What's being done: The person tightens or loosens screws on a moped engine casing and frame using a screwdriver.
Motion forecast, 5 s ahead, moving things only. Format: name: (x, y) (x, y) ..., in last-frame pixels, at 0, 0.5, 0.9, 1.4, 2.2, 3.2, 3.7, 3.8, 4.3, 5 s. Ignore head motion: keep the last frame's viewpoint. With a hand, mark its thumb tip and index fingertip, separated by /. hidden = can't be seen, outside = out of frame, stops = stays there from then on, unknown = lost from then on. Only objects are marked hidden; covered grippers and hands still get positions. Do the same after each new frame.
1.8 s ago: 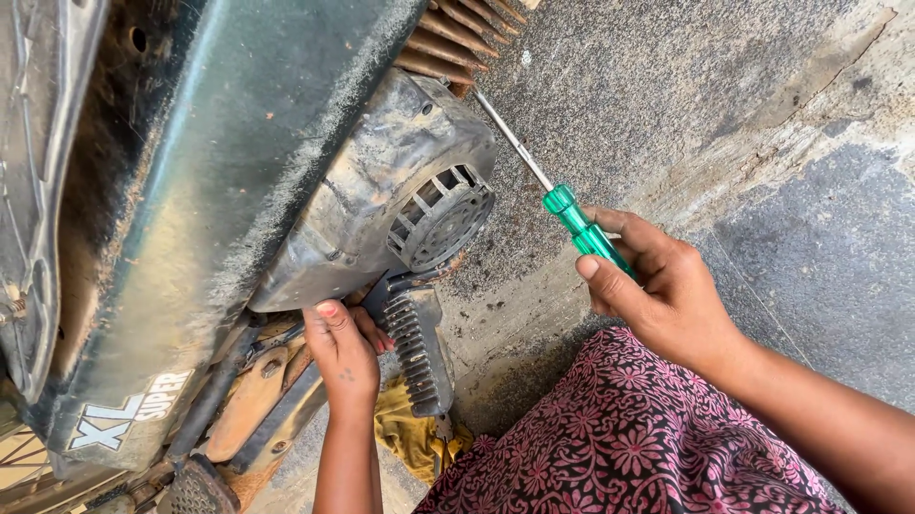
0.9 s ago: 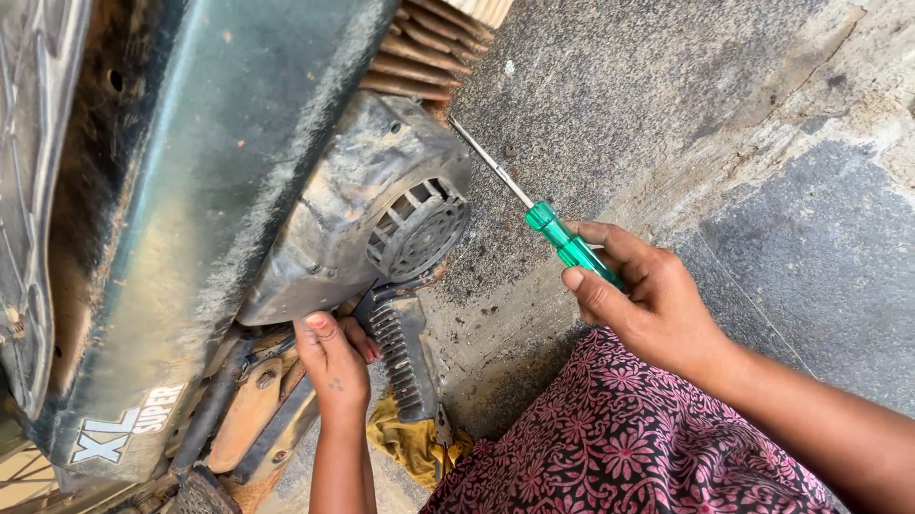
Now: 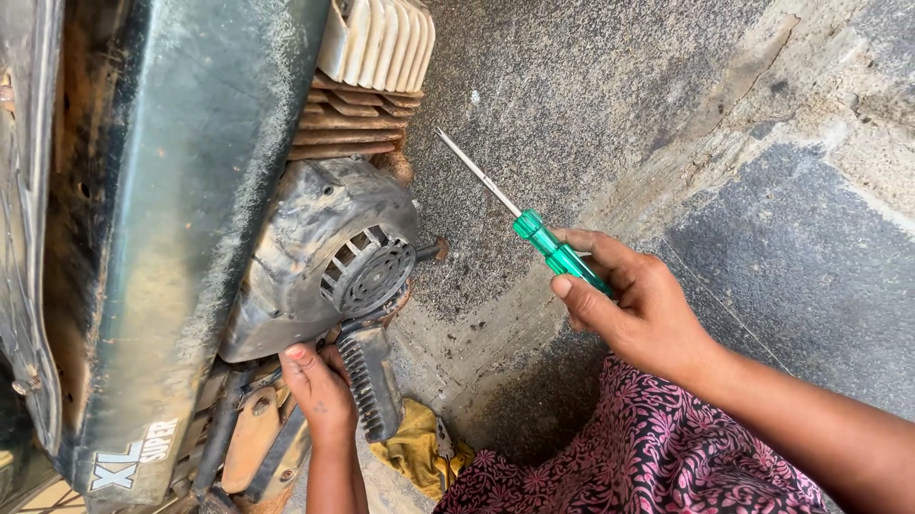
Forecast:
green-handled screwdriver: (525, 221) (501, 266) (478, 333) (479, 339) (513, 300) (434, 261) (529, 279) (545, 289) (558, 266) (530, 257)
left hand: (292, 346)/(318, 336) (290, 343)/(317, 336) (290, 344)/(315, 336) (290, 348)/(315, 335) (288, 364)/(308, 340) (286, 371)/(303, 347) (283, 373)/(300, 345) (285, 369)/(303, 343) (301, 357)/(316, 344) (277, 367)/(321, 370)
right hand: (558, 288)/(548, 240) (549, 317)/(534, 273) (527, 391)/(503, 348) (530, 388)/(510, 345) (550, 351)/(543, 303) (456, 292)/(458, 285) (545, 321)/(552, 290) (560, 328)/(565, 300) (571, 309)/(570, 287) (552, 293)/(555, 266)

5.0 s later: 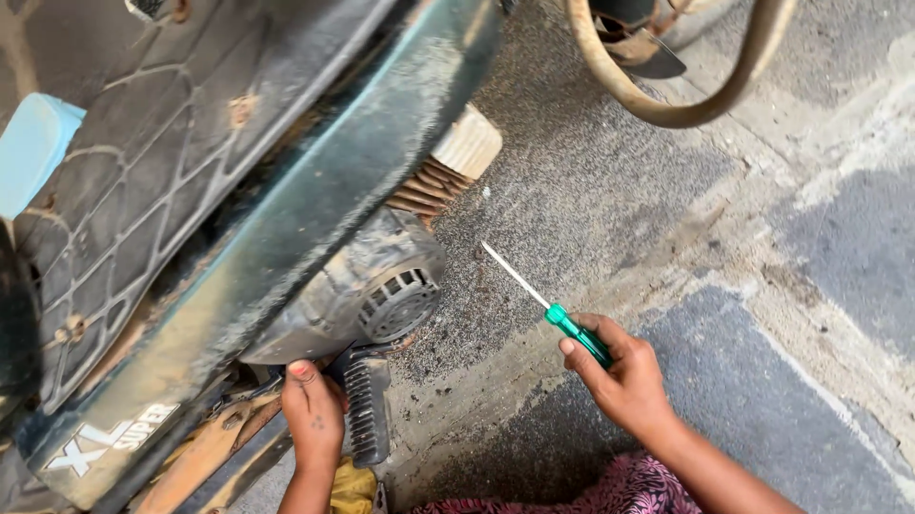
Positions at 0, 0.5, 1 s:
green-handled screwdriver: (552, 311) (560, 257) (577, 234)
left hand: (299, 361)/(330, 379) (302, 356)/(327, 382) (302, 358)/(332, 360)
right hand: (566, 344)/(570, 324) (578, 297)/(585, 247) (597, 271)/(603, 221)

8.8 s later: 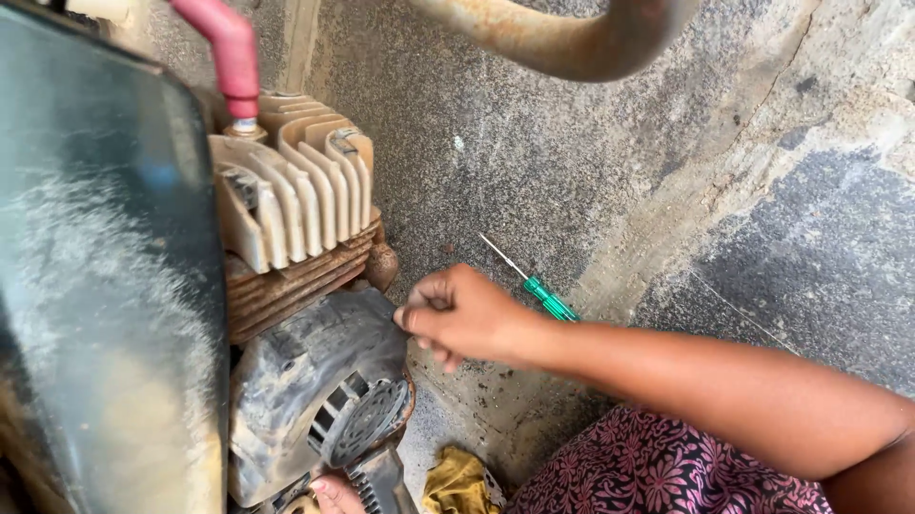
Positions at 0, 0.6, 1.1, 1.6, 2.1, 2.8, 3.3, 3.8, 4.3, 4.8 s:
small metal bolt: hidden hidden hidden (406, 329) (431, 321) hidden hidden hidden hidden hidden
right hand: (402, 318)/(422, 337) (403, 334)/(419, 341) (401, 335)/(383, 325) (400, 319)/(417, 326) (423, 310)/(409, 313) (425, 314)/(419, 286) (574, 376)/(547, 330) (540, 425)/(456, 359) (392, 499)/(343, 488) (361, 476)/(343, 481)

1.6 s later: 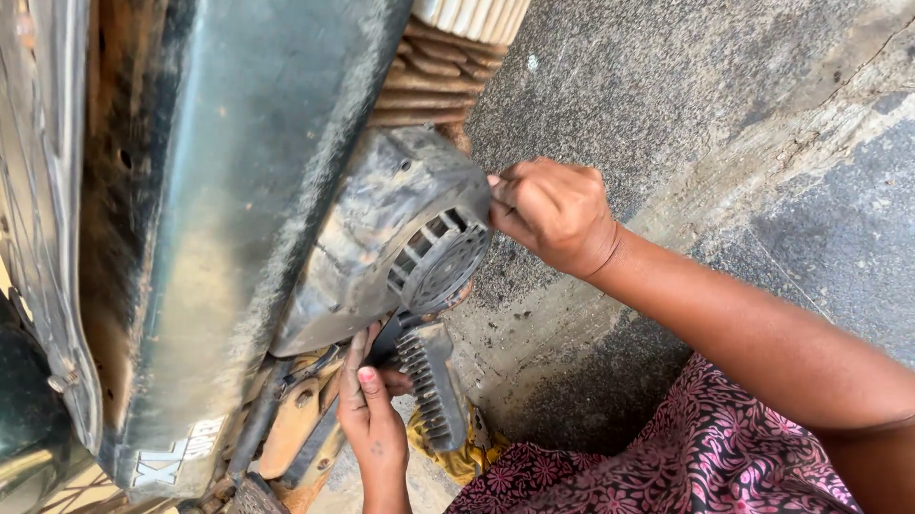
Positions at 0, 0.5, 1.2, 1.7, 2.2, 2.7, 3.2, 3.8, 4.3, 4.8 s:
small metal bolt: (499, 201) (524, 198) hidden hidden hidden hidden hidden hidden hidden hidden
left hand: (365, 364)/(357, 329) (354, 373)/(356, 335) (347, 366)/(336, 324) (357, 374)/(351, 329) (352, 343)/(307, 300) (318, 335)/(283, 301) (298, 349)/(263, 322) (329, 349)/(301, 317) (320, 339)/(311, 336) (316, 368)/(273, 356)
right hand: (491, 193)/(514, 196) (513, 192)/(511, 181) (522, 188)/(532, 151) (665, 261)/(646, 215) (637, 292)/(573, 213) (445, 374)/(397, 354) (422, 341)/(404, 342) (468, 233)/(471, 211) outside (450, 328)/(448, 330)

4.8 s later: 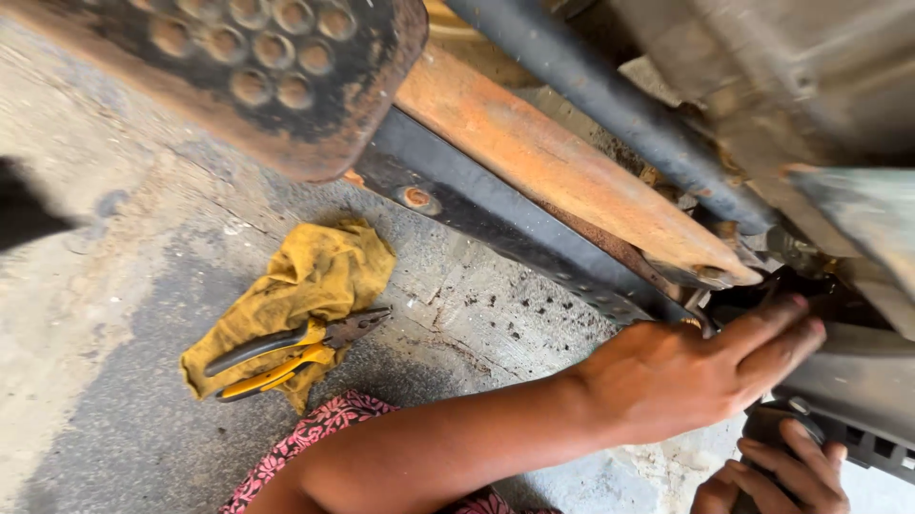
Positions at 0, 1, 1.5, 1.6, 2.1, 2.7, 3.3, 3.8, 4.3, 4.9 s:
left hand: (732, 359)/(785, 313) (687, 263)/(701, 203) (703, 282)/(722, 213) (709, 281)/(726, 215) (718, 306)/(769, 272) (703, 338)/(793, 326) (721, 325)/(676, 289) (709, 250)/(677, 282) (707, 250)/(687, 277) (696, 239)/(674, 261)
right hand: (742, 477)/(747, 480) (742, 449)/(748, 459) (751, 453)/(757, 464) (754, 458)/(761, 467) (742, 461)/(749, 467) (757, 479)/(756, 492) outside/(801, 511) (703, 464)/(642, 434) (774, 472)/(671, 433) (746, 450)/(656, 444)

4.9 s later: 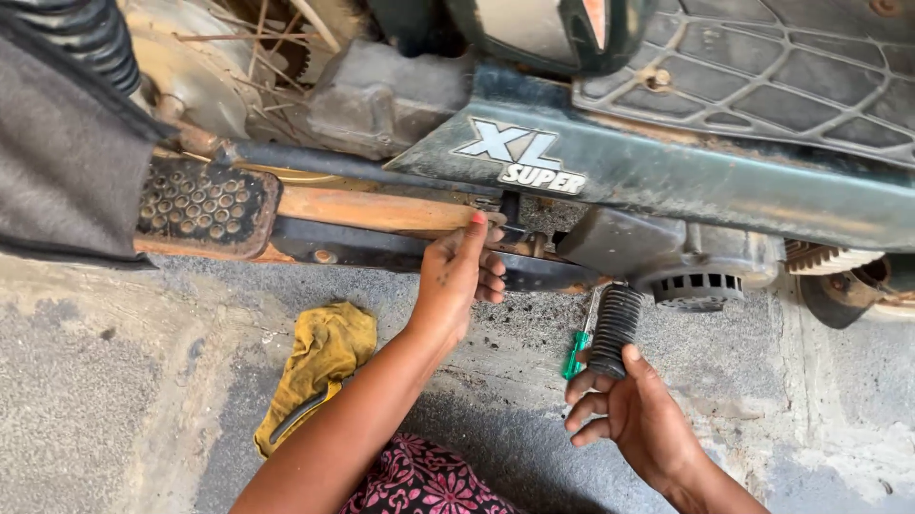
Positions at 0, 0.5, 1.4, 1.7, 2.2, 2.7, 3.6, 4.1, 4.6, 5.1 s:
green-handled screwdriver: (583, 337) (583, 337) (583, 337) (583, 337) (583, 337) (583, 337) (583, 337) (597, 346) (601, 336) (577, 360)
left hand: (481, 219)/(504, 237) (465, 215)/(494, 232) (468, 231)/(444, 195) (473, 233)/(446, 193) (468, 238)/(444, 200) (474, 242)/(442, 199) (456, 258)/(432, 203) (439, 264)/(420, 206) (443, 254)/(434, 191) (444, 254)/(427, 185)
right hand: (632, 345)/(581, 371) (624, 346)/(562, 360) (627, 351)/(584, 355) (620, 356)/(587, 345) (620, 362)/(590, 355) (621, 351)/(590, 346) (576, 417)/(575, 411) (569, 368)/(597, 353) (574, 360)/(589, 352) (560, 377)/(564, 363)

